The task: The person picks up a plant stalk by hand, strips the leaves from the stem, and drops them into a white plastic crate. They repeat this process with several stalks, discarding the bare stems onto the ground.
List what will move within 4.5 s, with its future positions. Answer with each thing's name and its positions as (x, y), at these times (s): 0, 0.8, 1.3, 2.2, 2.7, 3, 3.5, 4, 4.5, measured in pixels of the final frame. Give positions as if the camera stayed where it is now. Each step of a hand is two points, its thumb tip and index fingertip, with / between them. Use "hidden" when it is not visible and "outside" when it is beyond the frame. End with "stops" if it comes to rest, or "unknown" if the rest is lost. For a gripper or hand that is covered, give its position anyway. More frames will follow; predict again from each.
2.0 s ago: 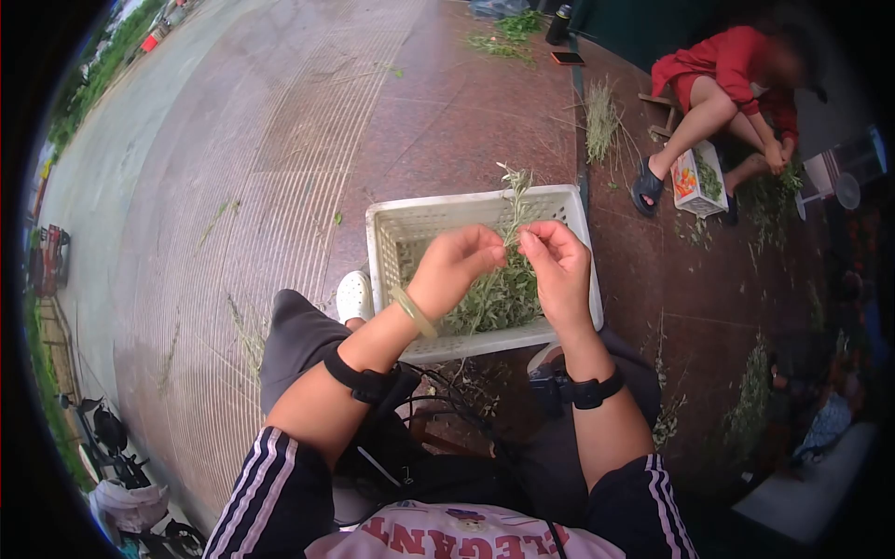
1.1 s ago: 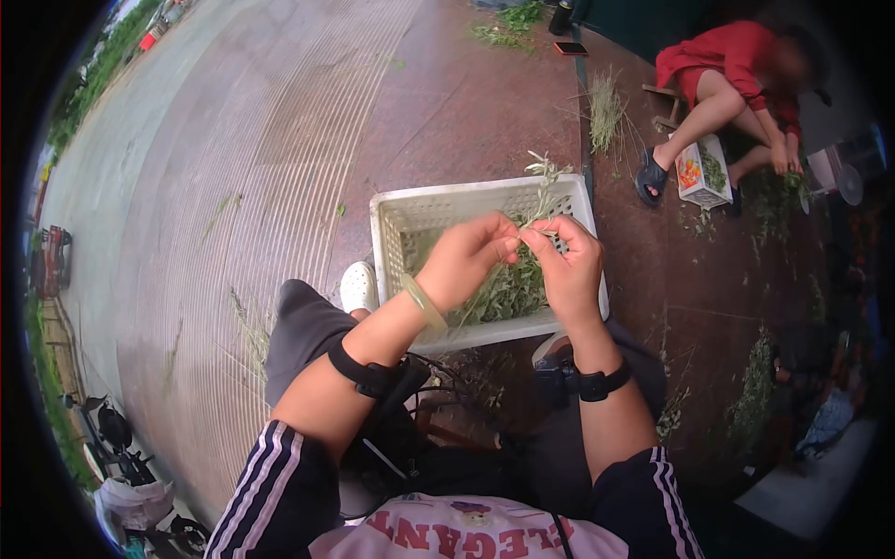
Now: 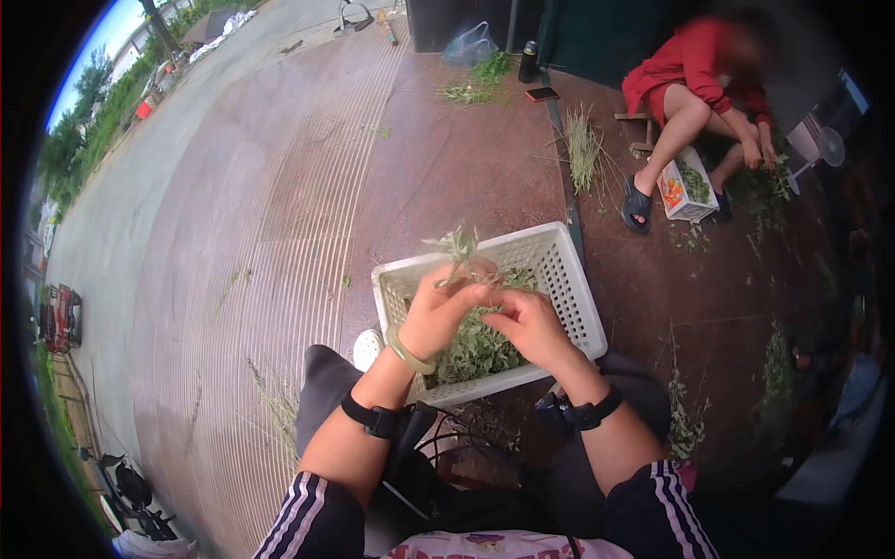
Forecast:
thin leafy plant stalk: (466, 273) (499, 239) (513, 290) (453, 216) (363, 211) (383, 231) (399, 239) (523, 280) (544, 325)
left hand: (487, 289)/(485, 283) (484, 294)/(483, 249) (531, 318)/(534, 311) (475, 263)/(478, 256) (419, 236)/(423, 226) (420, 237)/(422, 236) (421, 241)/(424, 237) (526, 340)/(534, 339) (539, 373)/(547, 373)
right hand: (489, 321)/(489, 304) (528, 310)/(526, 307) (525, 335)/(524, 325) (538, 363)/(539, 330) (535, 320)/(532, 309) (549, 313)/(548, 303) (555, 310)/(552, 296) (549, 356)/(552, 328) (542, 326)/(530, 318)

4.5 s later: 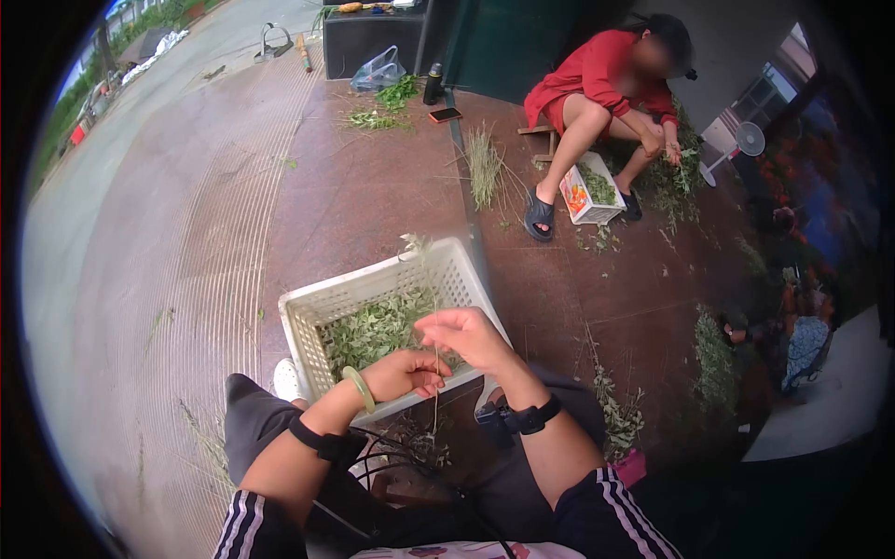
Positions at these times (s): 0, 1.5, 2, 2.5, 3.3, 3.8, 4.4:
thin leafy plant stalk: (434, 333) (408, 340) (405, 325) (407, 313) stops
left hand: (437, 380)/(446, 380) (407, 316)/(409, 318) (405, 323)/(402, 328) (404, 319)/(402, 322) stops
right hand: (428, 333)/(418, 327) (416, 309)/(420, 310) (496, 252)/(492, 255) (419, 313)/(426, 311) (475, 263)/(473, 260) (416, 308)/(416, 309) (426, 305)/(426, 305)

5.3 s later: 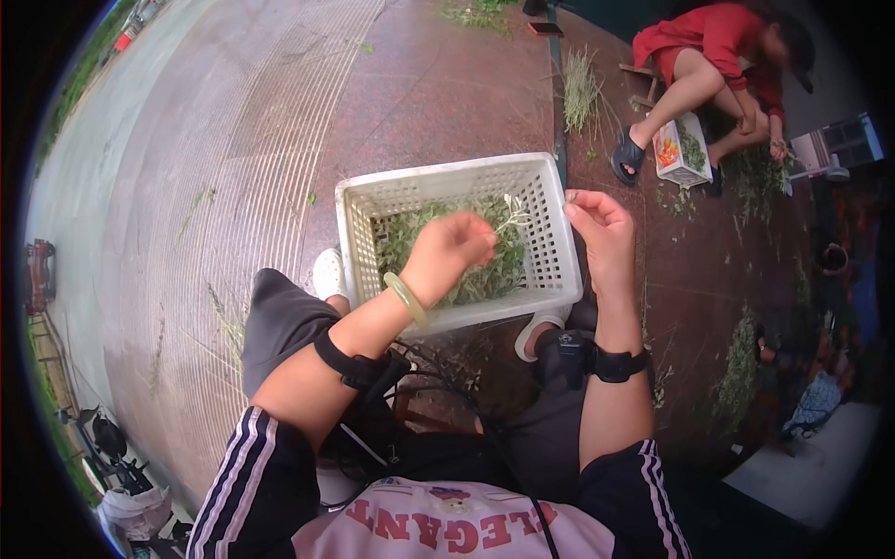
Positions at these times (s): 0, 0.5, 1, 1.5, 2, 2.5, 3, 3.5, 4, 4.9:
thin leafy plant stalk: (496, 229) (502, 240) (501, 231) (507, 238) (522, 230) (505, 232) (475, 218) (561, 200) hidden hidden
left hand: (492, 236)/(490, 241) (499, 247)/(497, 250) (495, 239)/(495, 246) (497, 245)/(499, 252) (517, 232)/(515, 242) (499, 237)/(497, 242) (479, 194)/(483, 199) (495, 255)/(509, 254) (150, 210)/(159, 178) (147, 380)/(141, 374)
right hand: (572, 205)/(569, 197) (520, 232)/(519, 221) (543, 227)/(543, 205) (530, 224)/(528, 219) (556, 212)/(556, 210) (551, 220)/(550, 196) (498, 265)/(495, 228) (555, 191)/(537, 189) (793, 385)/(794, 367) (568, 418)/(562, 418)

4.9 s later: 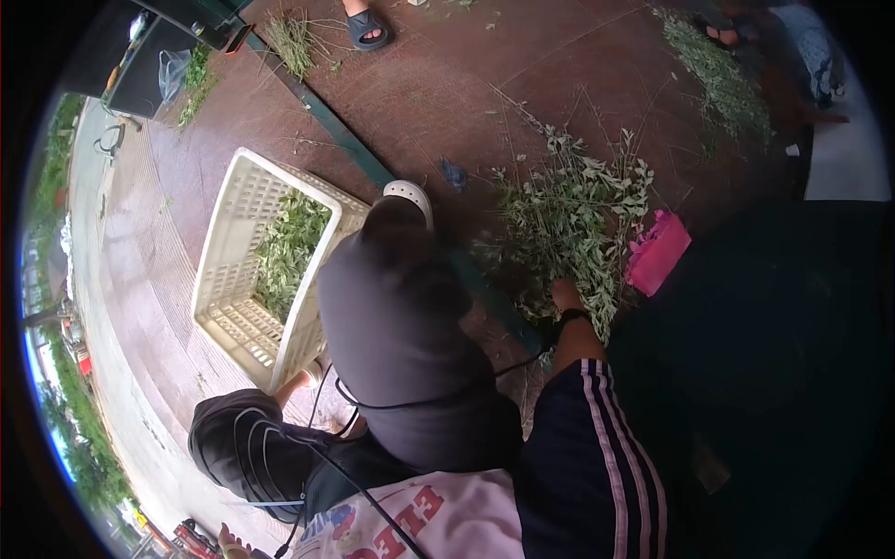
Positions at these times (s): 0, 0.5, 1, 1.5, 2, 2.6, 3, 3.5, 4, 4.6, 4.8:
pair of leafy plant stalks: hidden (598, 266) (636, 272) (650, 229) (664, 214) (628, 139) (118, 416) (93, 402) (123, 342) (124, 299) (120, 311)
left hand: (219, 516)/(220, 516) (186, 486)/(185, 485) (174, 455)/(169, 445) (182, 450)/(175, 439) (188, 451)/(182, 440) (195, 454)/(189, 443) (158, 500)/(136, 476) (121, 429)/(129, 422) (135, 352)/(140, 340) (128, 306)/(131, 307) (126, 312)/(128, 312)
right hand: (552, 286)/(551, 289) (591, 309)/(595, 304) (646, 307)/(651, 297) (662, 291)/(670, 277) (659, 269)/(665, 261) (671, 250)/(676, 227) (98, 418)/(92, 413) unknown

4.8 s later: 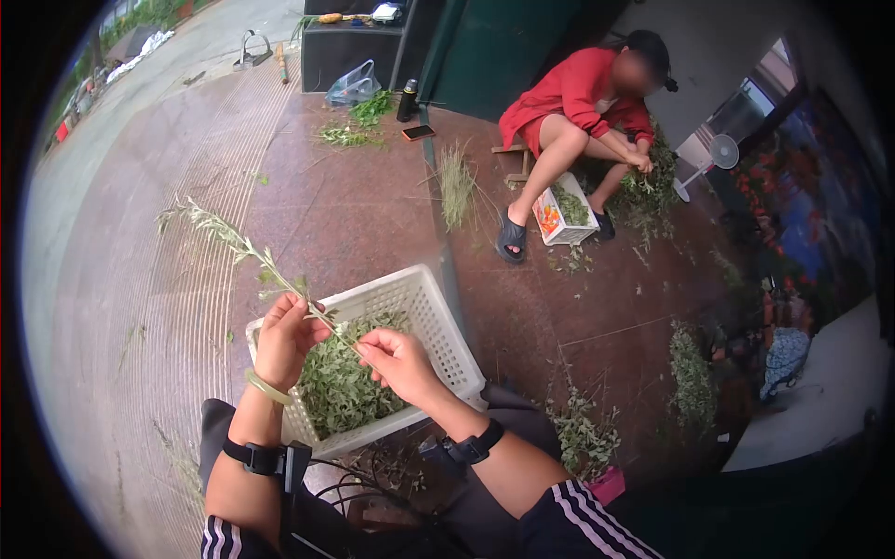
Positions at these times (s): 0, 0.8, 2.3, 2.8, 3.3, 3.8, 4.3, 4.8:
pair of leafy plant stalks: (287, 284) (233, 266) (234, 276) (263, 272) (308, 291) (311, 285) (327, 292) (300, 285)
left hand: (303, 299)/(305, 302) (270, 291)/(270, 285) (255, 289)/(257, 288) (290, 299)/(290, 302) (333, 326)/(328, 325) (331, 317)/(330, 317) (340, 329)/(341, 328) (319, 317)/(320, 315)
right hand: (360, 347)/(358, 351) (383, 326)/(378, 327) (372, 362)/(374, 356) (343, 373)/(347, 370) (349, 362)/(351, 343) (362, 364)/(358, 348) (354, 353)/(357, 333) (367, 380)/(363, 367)

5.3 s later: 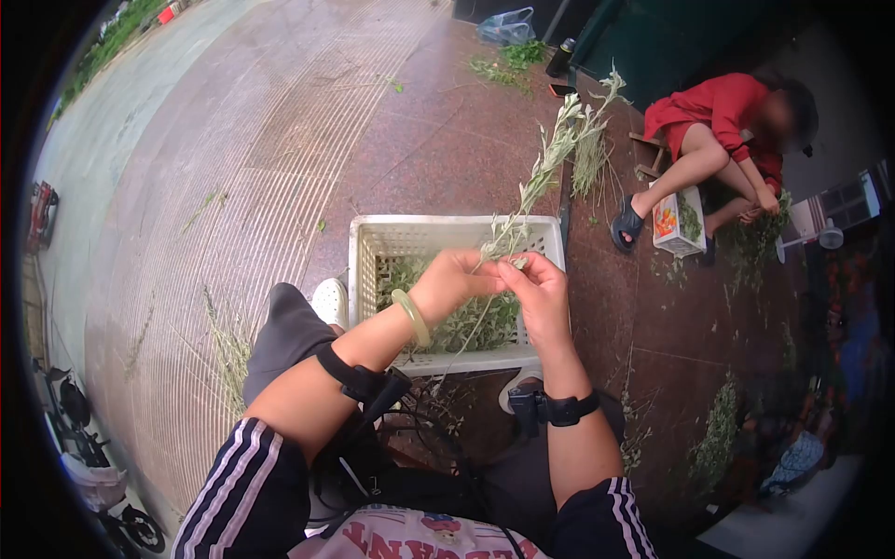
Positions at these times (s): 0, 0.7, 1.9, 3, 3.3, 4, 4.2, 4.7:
pair of leafy plant stalks: (506, 233) (432, 190) (402, 164) (446, 149) (455, 171) (459, 173) (446, 169) (496, 212)
left hand: (505, 283)/(504, 277) (461, 207)/(449, 210) (424, 186)/(414, 195) (463, 199)/(456, 204) (469, 224)/(458, 231) (470, 220)/(464, 220) (459, 210)/(453, 211) (497, 251)/(490, 257)
right hand: (504, 265)/(503, 264) (474, 297)/(480, 305) (477, 326)/(482, 318) (489, 300)/(489, 284) (465, 286)/(479, 248) (501, 262)/(495, 268) (509, 261)/(500, 270) (500, 265)/(488, 255)

